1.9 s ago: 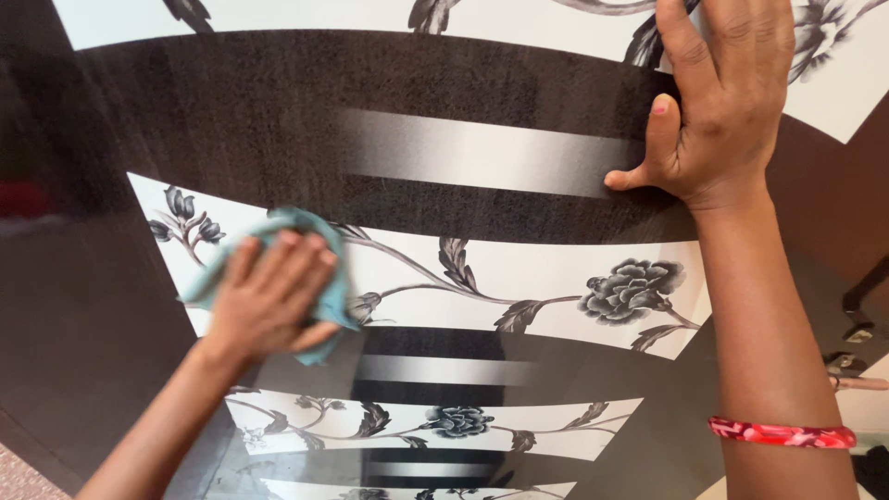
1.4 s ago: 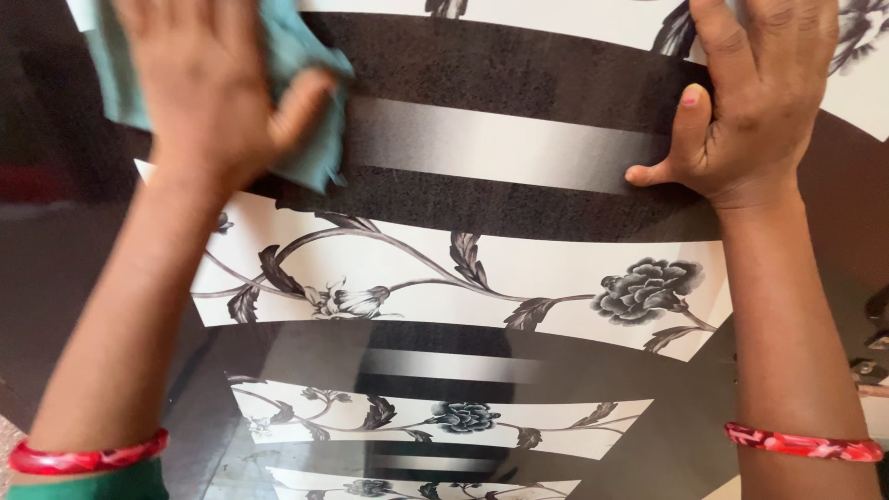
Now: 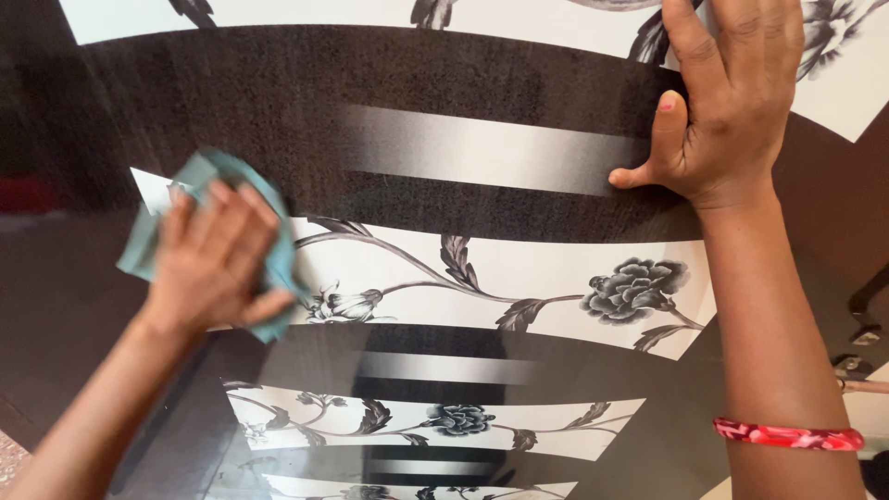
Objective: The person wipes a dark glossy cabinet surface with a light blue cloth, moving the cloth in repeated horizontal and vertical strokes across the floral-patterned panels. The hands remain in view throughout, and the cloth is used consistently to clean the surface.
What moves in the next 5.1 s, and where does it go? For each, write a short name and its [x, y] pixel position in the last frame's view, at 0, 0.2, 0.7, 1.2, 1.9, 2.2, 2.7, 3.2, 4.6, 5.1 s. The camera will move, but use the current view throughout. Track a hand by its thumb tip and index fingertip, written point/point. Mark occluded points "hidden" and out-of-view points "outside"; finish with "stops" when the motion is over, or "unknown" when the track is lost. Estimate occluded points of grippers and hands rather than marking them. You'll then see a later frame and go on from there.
light blue cloth: [215, 243] [142, 81] [322, 262] [216, 97] [303, 247] [370, 81] [411, 233] [540, 137] [257, 209] [408, 191]
left hand: [299, 286]/[272, 199] [249, 122]/outside [384, 307]/[384, 231] [328, 131]/[234, 17] [386, 293]/[367, 203] [468, 102]/outside [465, 290]/[480, 205] [596, 217]/[618, 101] [348, 247]/[301, 160] [470, 257]/[461, 161]
right hand: [668, 89]/outside [671, 88]/[667, 1] [677, 87]/outside [681, 100]/[681, 3] [722, 71]/outside [701, 94]/outside [683, 134]/[770, 19] [705, 154]/[736, 62] [688, 171]/[739, 76] [687, 171]/[736, 74]

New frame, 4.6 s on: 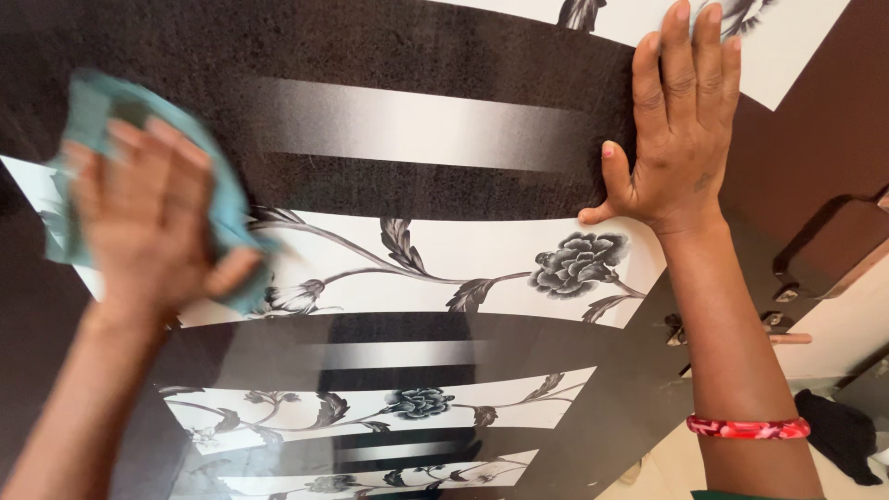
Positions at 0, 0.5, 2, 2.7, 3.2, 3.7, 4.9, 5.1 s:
light blue cloth: [156, 194] [328, 166] [301, 31] [341, 82] [576, 221] [580, 28] [630, 254] [529, 281]
left hand: [270, 231]/[203, 137] [402, 233]/[383, 132] [433, 56]/outside [446, 160]/[432, 36] [599, 285]/[656, 211] [698, 82]/outside [645, 310]/[709, 245] [550, 334]/[601, 273]
right hand: [610, 135]/[651, 33] [608, 134]/[649, 32] [662, 167]/[712, 43] [698, 171]/[783, 35] [828, 156]/outside [886, 143]/outside [874, 162]/[870, 61] [784, 151]/[805, 70]

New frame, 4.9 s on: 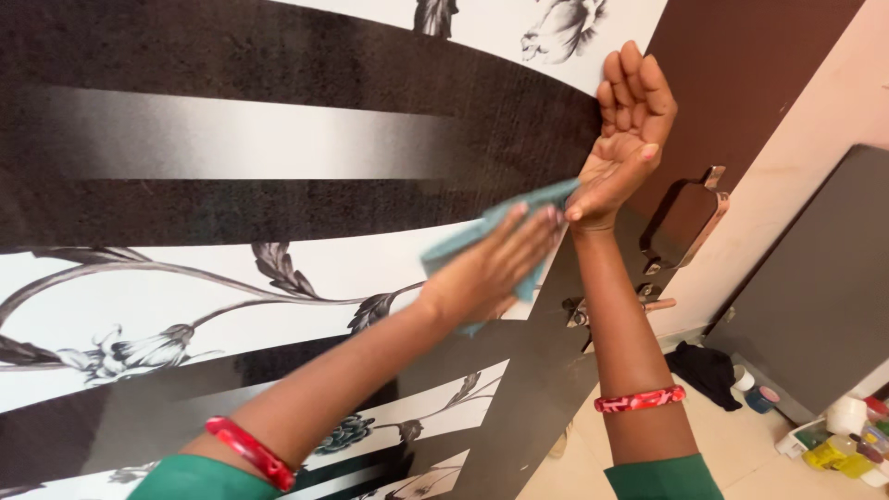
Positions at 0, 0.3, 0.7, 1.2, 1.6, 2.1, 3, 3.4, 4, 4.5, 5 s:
light blue cloth: [500, 253] [411, 294] [270, 118] [305, 274] [98, 87] [146, 241] outside [88, 174] outside outside [7, 91]
left hand: [522, 303]/[562, 235] [439, 343]/[476, 275] [402, 174]/[340, 38] [378, 323]/[378, 236] [272, 105]/outside [262, 295]/[229, 187] [129, 177]/outside [244, 223]/[177, 105] unknown
right hand: [657, 148]/[642, 68] [593, 144]/[598, 75] [563, 134]/[567, 76] [569, 129]/[559, 82] [514, 149]/[531, 72] [491, 167]/[500, 85] [494, 169]/[500, 84] [499, 159]/[497, 85] [494, 163]/[497, 86] [496, 147]/[496, 74] [503, 150]/[499, 78]

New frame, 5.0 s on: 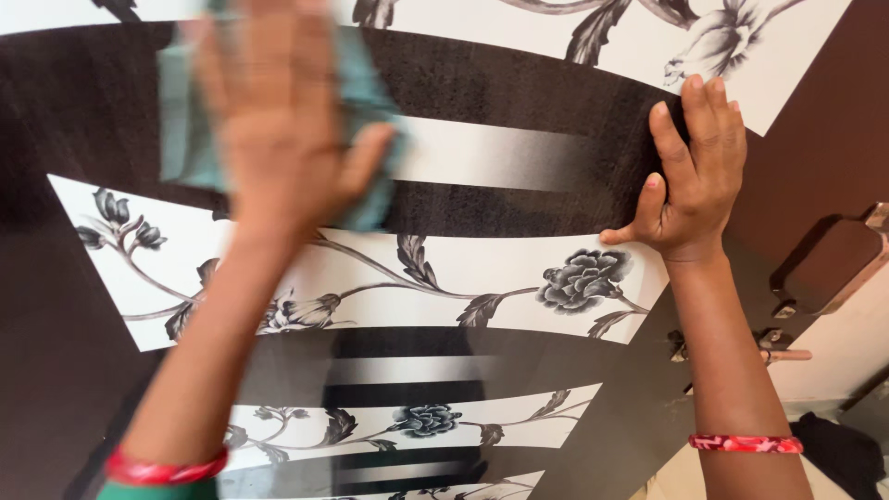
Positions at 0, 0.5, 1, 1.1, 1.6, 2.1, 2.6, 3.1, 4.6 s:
light blue cloth: [281, 108] [426, 95] [110, 101] [143, 84] [628, 150] [158, 54] [304, 79] [538, 152] [294, 264]
left hand: [382, 134]/[307, 25] [503, 147]/[508, 37] [146, 66]/[100, 38] [179, 41]/[136, 21] [657, 212]/[718, 115] [209, 10]/[192, 18] [396, 47]/outside [596, 213]/[620, 102] [374, 286]/[320, 223]
right hand: [651, 174]/[656, 106] [650, 178]/[657, 110] [652, 176]/[657, 110] [652, 179]/[661, 110] [689, 205]/[753, 96] [669, 198]/[688, 106] [677, 193]/[695, 100] [680, 204]/[716, 102] [693, 192]/[704, 109]

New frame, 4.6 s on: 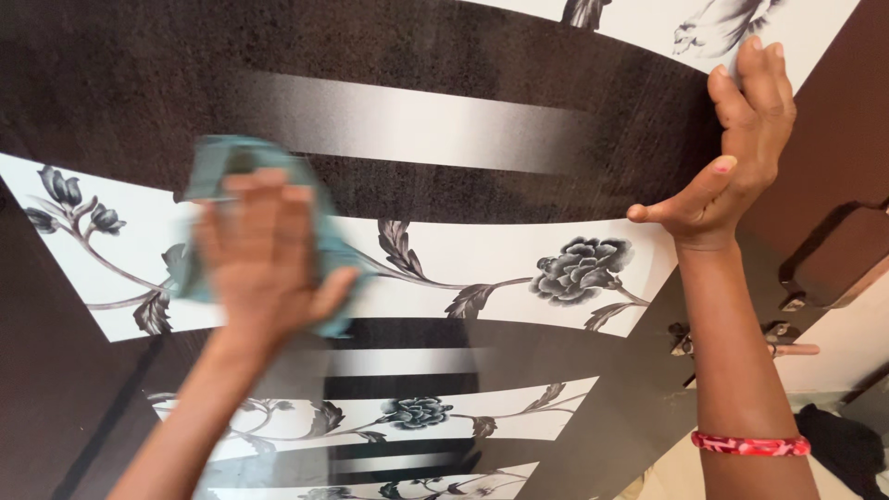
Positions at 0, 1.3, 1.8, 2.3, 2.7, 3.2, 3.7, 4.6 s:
light blue cloth: [264, 236] [568, 239] [610, 169] [665, 110] [376, 63] [720, 130] [355, 104] [348, 91]
left hand: [352, 262]/[290, 193] [598, 273]/[625, 214] [380, 140]/[342, 31] [366, 140]/[345, 41] [361, 149]/[276, 43] [364, 135]/[293, 37] [367, 181]/[274, 34] [367, 185]/[262, 23]
right hand: [691, 166]/[710, 76] [619, 356]/[658, 215] [568, 176]/[628, 114] [616, 117]/[714, 28] [366, 85]/[355, 0] [672, 129]/[807, 48] [321, 133]/[311, 69] [314, 120]/[283, 45]

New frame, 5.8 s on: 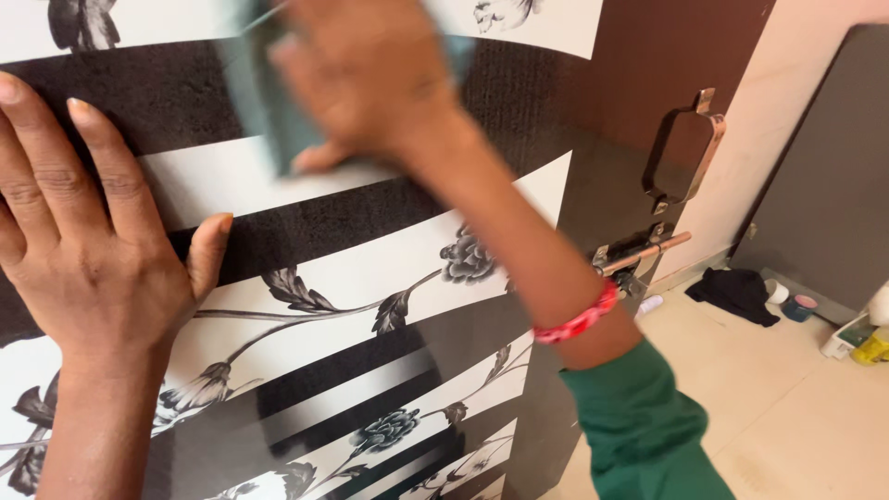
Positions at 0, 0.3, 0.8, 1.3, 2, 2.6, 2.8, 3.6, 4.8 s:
light blue cloth: [340, 62] [558, 81] [208, 174] [579, 84] [325, 50] [367, 173] [245, 285] [511, 219] [282, 339]
left hand: [222, 208]/[81, 114] [218, 196]/[86, 106] [227, 220]/[57, 106] [210, 237]/[85, 134] [226, 254]/[110, 151] [242, 276]/[133, 147] [231, 282]/[127, 153] [233, 258]/[138, 160] [240, 283]/[147, 164]
right hand: [281, 82]/[299, 31] [524, 76]/outside [175, 232]/[111, 128] [547, 94]/outside [275, 64]/outside [313, 254]/[355, 119] [180, 330]/[137, 250] [465, 247]/[542, 175] [231, 373]/[270, 288]

